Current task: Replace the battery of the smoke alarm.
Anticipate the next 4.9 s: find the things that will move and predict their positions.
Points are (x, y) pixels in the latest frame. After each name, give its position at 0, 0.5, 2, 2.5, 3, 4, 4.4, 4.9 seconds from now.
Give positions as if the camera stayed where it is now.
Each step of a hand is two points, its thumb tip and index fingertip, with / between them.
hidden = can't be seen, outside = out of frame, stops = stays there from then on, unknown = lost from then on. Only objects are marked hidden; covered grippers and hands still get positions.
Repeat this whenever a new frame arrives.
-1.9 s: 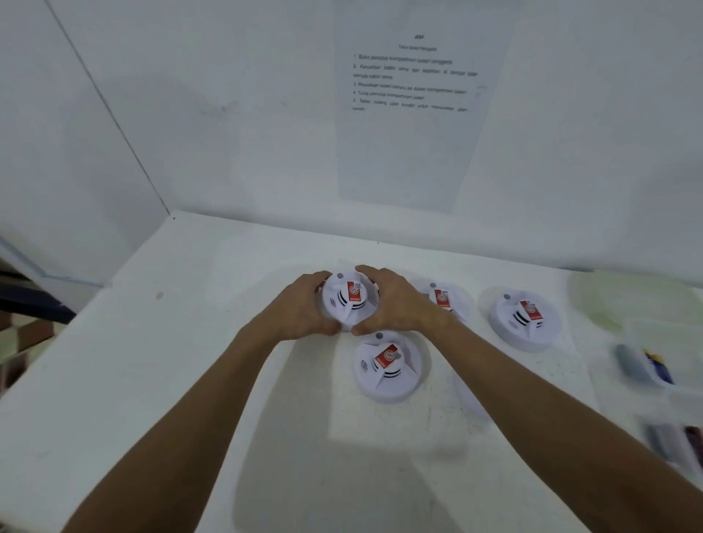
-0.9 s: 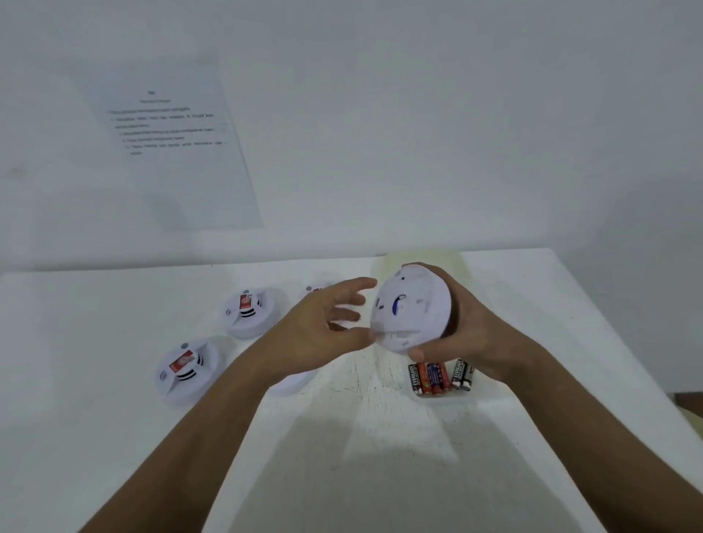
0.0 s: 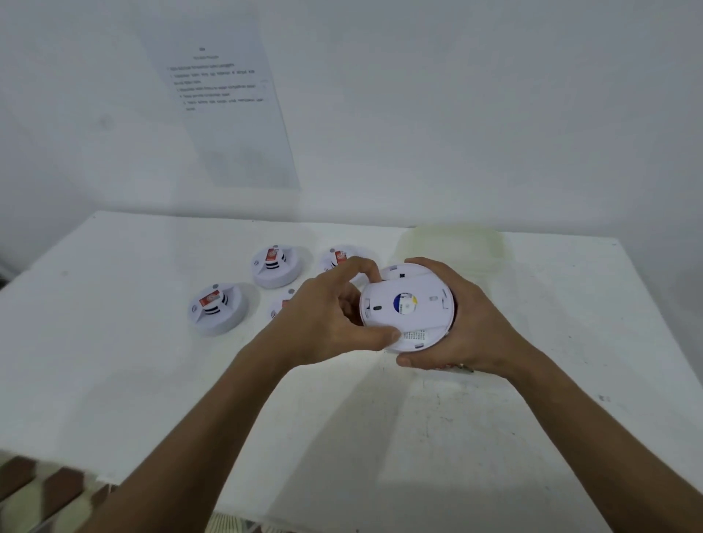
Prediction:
white round smoke alarm: (408, 307) (442, 329) (449, 341) (454, 345) (495, 317) (560, 301) (547, 305) (530, 309)
white plastic mounting plate: (406, 304) (440, 323) (374, 373) stops
green battery: hidden hidden (426, 339) (426, 345) (463, 311) (447, 299) hidden hidden
blue and yellow battery: hidden hidden (440, 341) (443, 345) (486, 313) (553, 287) (536, 293) (522, 297)
left hand: (398, 334)/(383, 285) (432, 364)/(414, 309) (427, 357)/(423, 326) (432, 359)/(428, 332) (473, 326)/(472, 300) (448, 285)/(446, 291) (517, 299)/(527, 277) (512, 320)/(518, 282)
right hand: (398, 360)/(398, 269) (437, 377)/(433, 290) (446, 398)/(437, 306) (457, 398)/(439, 318) (486, 361)/(482, 281) (548, 349)/(550, 269) (534, 359)/(533, 272) (522, 356)/(518, 270)

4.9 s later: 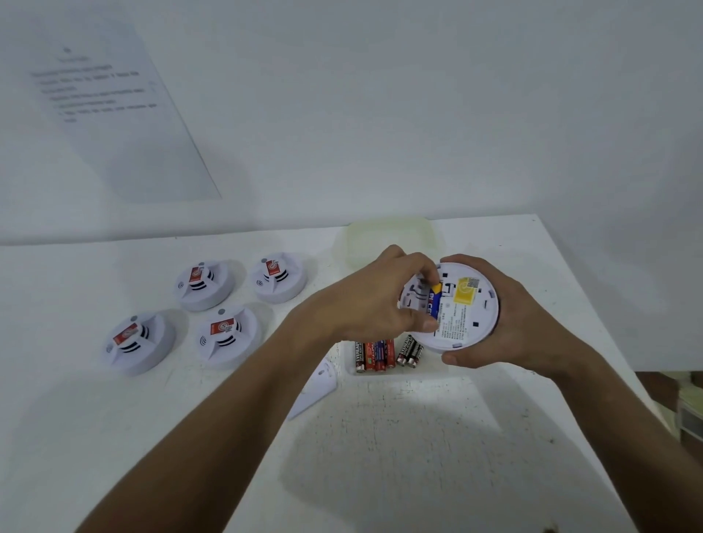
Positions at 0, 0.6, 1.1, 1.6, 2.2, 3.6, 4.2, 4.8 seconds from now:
white round smoke alarm: (450, 307) (458, 286) (496, 301) (495, 305) (510, 340) (458, 324) (485, 318) (486, 323)
blue and yellow battery: (435, 300) (429, 264) (398, 296) (398, 292) stops
black Eveready battery: (415, 352) (415, 352) (415, 352) (415, 352) (428, 347) (429, 315) (458, 309) (460, 314)
small white pry stick: hidden hidden hidden (408, 295) hidden (396, 314) hidden hidden
left hand: (436, 320)/(438, 279) (437, 255)/(427, 239) (408, 287)/(404, 281) (419, 293)/(411, 288) (436, 349)/(432, 336) (440, 334)/(421, 280) (394, 340)/(390, 316) (400, 341)/(398, 326)
right hand: (446, 357)/(437, 267) (450, 334)/(447, 252) (491, 350)/(488, 269) (489, 356)/(485, 272) (503, 397)/(500, 302) (459, 380)/(443, 291) (483, 373)/(472, 286) (483, 377)/(474, 289)

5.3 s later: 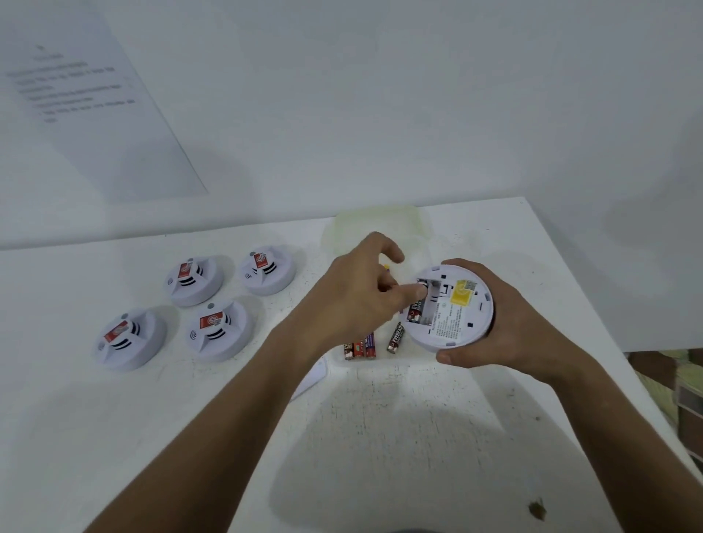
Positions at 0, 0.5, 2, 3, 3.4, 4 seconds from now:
white round smoke alarm: (448, 309) (407, 328) (358, 351) (51, 379) outside outside
white plastic mounting plate: (310, 377) hidden (260, 406) outside outside outside
black Eveready battery: (417, 301) (374, 335) (324, 357) hidden hidden hidden
red battery: (387, 285) (386, 327) (339, 354) hidden hidden hidden
left hand: (426, 283)/(408, 267) (404, 306)/(393, 294) (292, 419)/(267, 400) (16, 421)/(46, 352) outside outside
right hand: (442, 362)/(434, 272) (405, 383)/(390, 289) (372, 415)/(339, 320) (56, 440)/(58, 335) outside outside

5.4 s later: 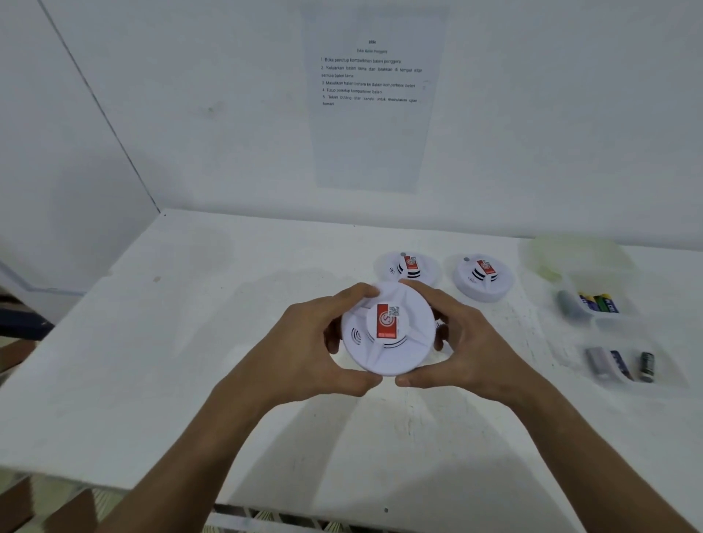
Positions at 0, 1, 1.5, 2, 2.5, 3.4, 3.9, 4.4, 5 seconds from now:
white round smoke alarm: (388, 329) (380, 338) (371, 351) (372, 365) (370, 378) (368, 371) (360, 328) (334, 257) (327, 266)
small white pry stick: hidden hidden hidden (416, 361) (414, 363) (409, 366) (402, 325) hidden hidden
left hand: (380, 376)/(381, 290) (373, 385)/(376, 305) (367, 393)/(366, 306) (366, 408)/(369, 330) (364, 417)/(363, 338) (360, 410)/(361, 337) (352, 366)/(359, 294) (330, 286)/(334, 244) (321, 290)/(321, 265)
right hand: (396, 377)/(397, 285) (387, 385)/(385, 300) (376, 395)/(374, 314) (377, 408)/(375, 327) (373, 421)/(373, 339) (370, 413)/(369, 334) (364, 373)/(364, 296) (342, 290)/(338, 243) (330, 294)/(336, 260)

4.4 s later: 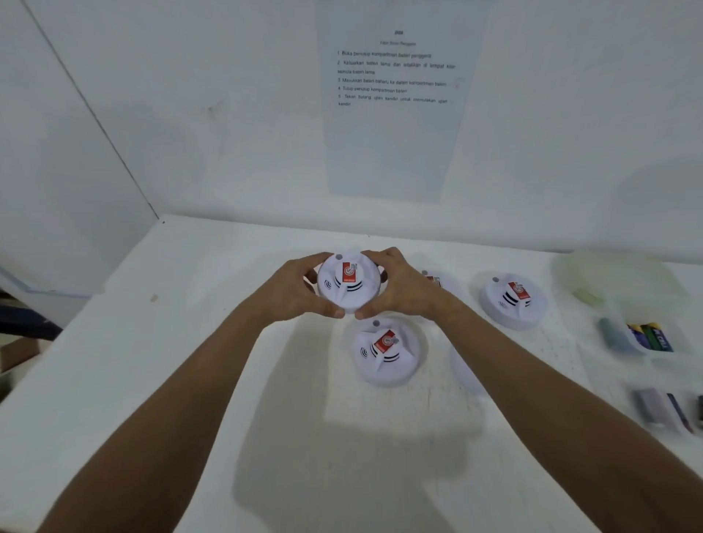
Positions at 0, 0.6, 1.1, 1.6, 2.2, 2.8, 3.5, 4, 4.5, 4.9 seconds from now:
white round smoke alarm: (349, 279) (339, 285) (337, 285) stops
white round smoke alarm: (437, 286) (437, 286) (437, 286) (434, 292) (645, 305) outside outside outside outside outside
white plastic mounting plate: hidden hidden hidden hidden (604, 299) outside (640, 357) (572, 424) (579, 431) (579, 431)
blue and yellow battery: hidden hidden hidden hidden hidden hidden outside outside (691, 399) outside
small white pry stick: hidden hidden hidden hidden (582, 305) hidden hidden hidden outside outside
left hand: (345, 316)/(350, 267) (334, 316)/(334, 285) (400, 294)/(394, 243) (423, 321)/(417, 291) (636, 318)/(626, 268) outside outside/(667, 359) (635, 468)/(580, 414) outside outside
right hand: (359, 318)/(354, 264) (344, 319)/(350, 279) (423, 303)/(442, 250) (437, 323)/(448, 271) (648, 362)/(639, 270) outside outside outside outside outside

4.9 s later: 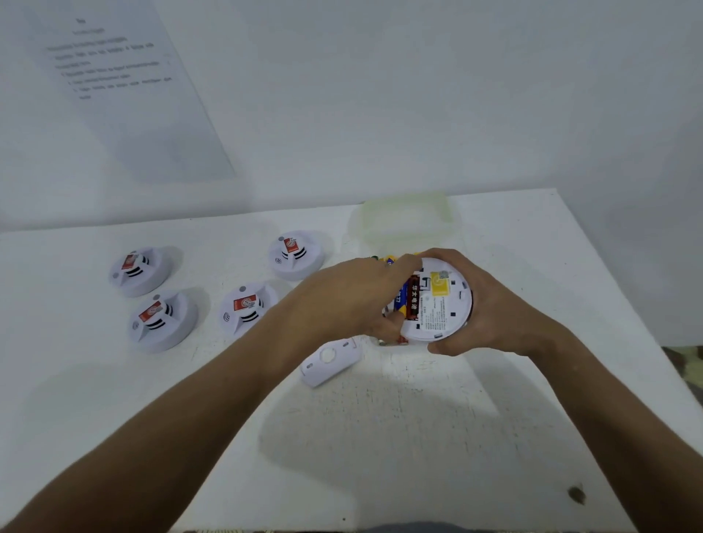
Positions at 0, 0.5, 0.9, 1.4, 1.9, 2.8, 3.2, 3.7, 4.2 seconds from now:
white round smoke alarm: (428, 299) (471, 273) (521, 262) (518, 266) (506, 262) (488, 263) (510, 271) (520, 276) (524, 293)
blue and yellow battery: (401, 299) (445, 262) (435, 234) (425, 264) hidden hidden (427, 262) stops
dark red battery: (413, 298) (455, 268) (506, 256) (504, 261) (489, 256) (470, 258) (439, 224) (432, 262) (436, 261)
small white pry stick: (372, 275) (391, 247) (404, 228) hidden hidden hidden (420, 206) hidden hidden
left hand: (403, 315)/(418, 260) (451, 279)/(442, 254) (431, 228)/(432, 224) (430, 249)/(424, 245) (470, 246)/(472, 229) (495, 251)/(476, 233) (443, 210)/(434, 207) (436, 253)/(422, 246) (450, 313)/(438, 297)
right hand: (431, 349)/(416, 264) (463, 324)/(459, 241) (504, 311)/(519, 231) (502, 315)/(516, 237) (490, 313)/(497, 230) (479, 311)/(475, 230) (500, 320)/(501, 241) (510, 327)/(514, 245) (516, 347)/(515, 258)

